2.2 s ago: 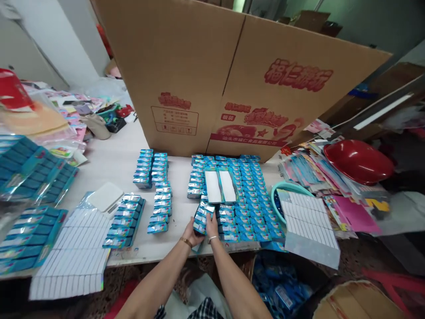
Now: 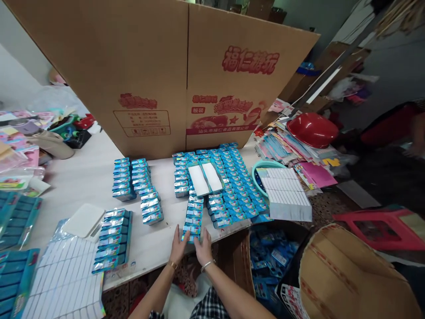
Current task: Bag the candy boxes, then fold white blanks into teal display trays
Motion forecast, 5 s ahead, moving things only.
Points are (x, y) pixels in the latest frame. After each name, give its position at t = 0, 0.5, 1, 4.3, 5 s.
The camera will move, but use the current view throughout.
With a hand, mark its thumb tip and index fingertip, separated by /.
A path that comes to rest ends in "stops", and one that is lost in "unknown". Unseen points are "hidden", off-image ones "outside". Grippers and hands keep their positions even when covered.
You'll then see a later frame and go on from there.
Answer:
teal display tray: (193, 223) (203, 223) (203, 232) stops
teal display tray: (198, 180) (198, 180) (189, 199) hidden (176, 233)
row of blue candy boxes: (195, 211) (199, 211) (198, 224) stops
row of blue candy boxes: (151, 206) (151, 206) (151, 206) (166, 220) (174, 221)
left hand: (189, 231)/(183, 224) (207, 228)/(204, 224) (161, 241)/(165, 243) unknown
right hand: (195, 236)/(200, 227) (211, 222)/(213, 211) (196, 222)/(192, 223) (157, 203)/(162, 198) (153, 205)/(162, 203)

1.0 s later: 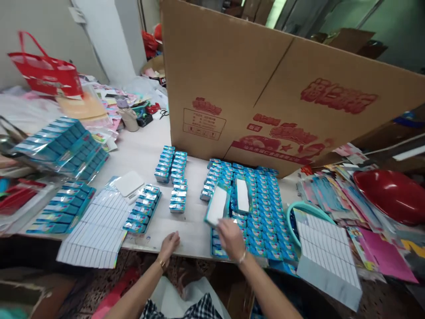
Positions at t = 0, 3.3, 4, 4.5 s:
teal display tray: (217, 205) hidden (191, 229) (190, 227)
row of blue candy boxes: (178, 197) (189, 213) (193, 217) (192, 218)
right hand: (219, 230)/(214, 228) (187, 195)/(190, 191) (181, 194)/(188, 196) (182, 187)/(176, 178)

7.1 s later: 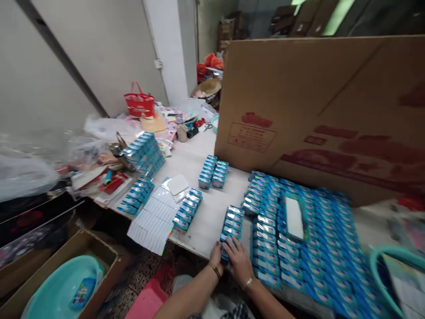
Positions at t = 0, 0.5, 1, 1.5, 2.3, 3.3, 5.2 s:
teal display tray: (231, 235) (233, 234) (233, 231) (234, 229) (211, 208) (213, 203) (213, 203)
teal display tray: (294, 217) (294, 217) (294, 217) (294, 217) (294, 217) (231, 233) (229, 241)
row of blue candy boxes: (232, 224) (235, 223) (236, 220) (236, 220) (214, 200) stops
row of blue candy boxes: (207, 175) (207, 175) (207, 175) (207, 175) (207, 175) (207, 175) (218, 174)
left hand: (222, 242)/(225, 240) (228, 247)/(225, 241) (229, 251)/(224, 240) (237, 248)/(228, 228) (212, 219)/(212, 222) (209, 218)/(212, 222) (212, 167)/(212, 161)
right hand: (236, 262)/(222, 245) (236, 260)/(226, 244) (230, 249)/(226, 241) (240, 234)/(242, 227) (246, 222)/(250, 214) (222, 249)/(221, 252) (219, 171)/(230, 169)

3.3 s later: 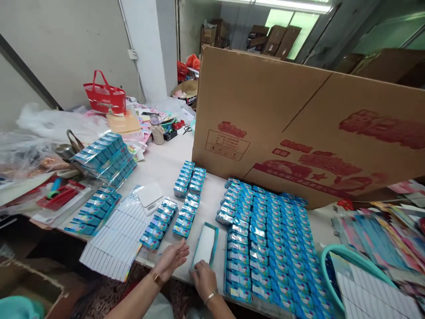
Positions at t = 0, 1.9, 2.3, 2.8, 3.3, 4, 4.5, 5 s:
teal display tray: (205, 246) (202, 256) (202, 256) (202, 256) (202, 256) (202, 256) (202, 256) (205, 249)
row of blue candy boxes: (183, 183) (192, 185) (217, 237) (202, 231) (209, 231) (209, 235) stops
left hand: (181, 234)/(185, 238) (185, 178)/(187, 171) (210, 229)/(212, 220) (199, 220)/(205, 221) (209, 221)/(209, 217) (205, 240)/(201, 231) (204, 259)/(195, 238) (197, 252)/(200, 232)
right hand: (194, 267)/(193, 270) (193, 183)/(205, 179) (222, 238)/(231, 233) (203, 230)/(215, 225) (213, 231)/(220, 226) (213, 236)/(220, 233) (215, 236)/(222, 234) (216, 226)/(222, 225)

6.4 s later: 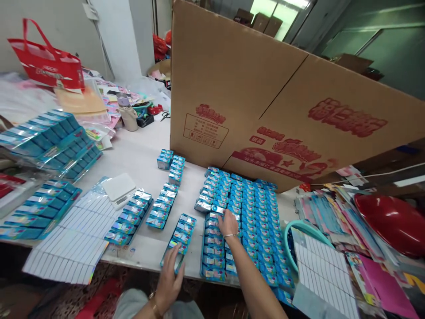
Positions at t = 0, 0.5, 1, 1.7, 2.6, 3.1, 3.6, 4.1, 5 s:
blue candy box: (216, 213) (219, 214) (178, 277) (175, 258) (170, 263) (172, 260) (176, 256) (177, 255) (179, 252)
blue candy box: hidden hidden (216, 214) (215, 213) (175, 291) (166, 276) (169, 272) (171, 272) (176, 269)
left hand: (183, 262)/(182, 243) (219, 216)/(219, 212) (175, 290)/(171, 267) (181, 258)/(180, 254) (152, 280)/(158, 286) (162, 260)/(171, 264) (161, 262)/(176, 262) (163, 263)/(179, 262) (170, 265)/(184, 265)
right hand: (220, 216)/(222, 213) (224, 217)/(227, 212) (186, 283)/(188, 269) (206, 218)/(208, 207) (190, 296)/(182, 278) (176, 283)/(168, 263) (178, 280)/(170, 262) (181, 279)/(170, 262) (188, 281)/(177, 262)

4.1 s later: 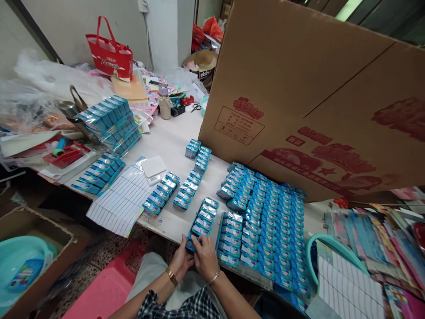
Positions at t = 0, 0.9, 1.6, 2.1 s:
blue candy box: (193, 243) (197, 242) (198, 235) (200, 237)
left hand: (185, 234)/(198, 237) (191, 237)/(201, 242) (191, 229)/(197, 237) (194, 238)/(190, 229)
right hand: (199, 251)/(192, 235) (205, 254)/(198, 237) (204, 245)/(200, 228) (203, 247)/(212, 228)

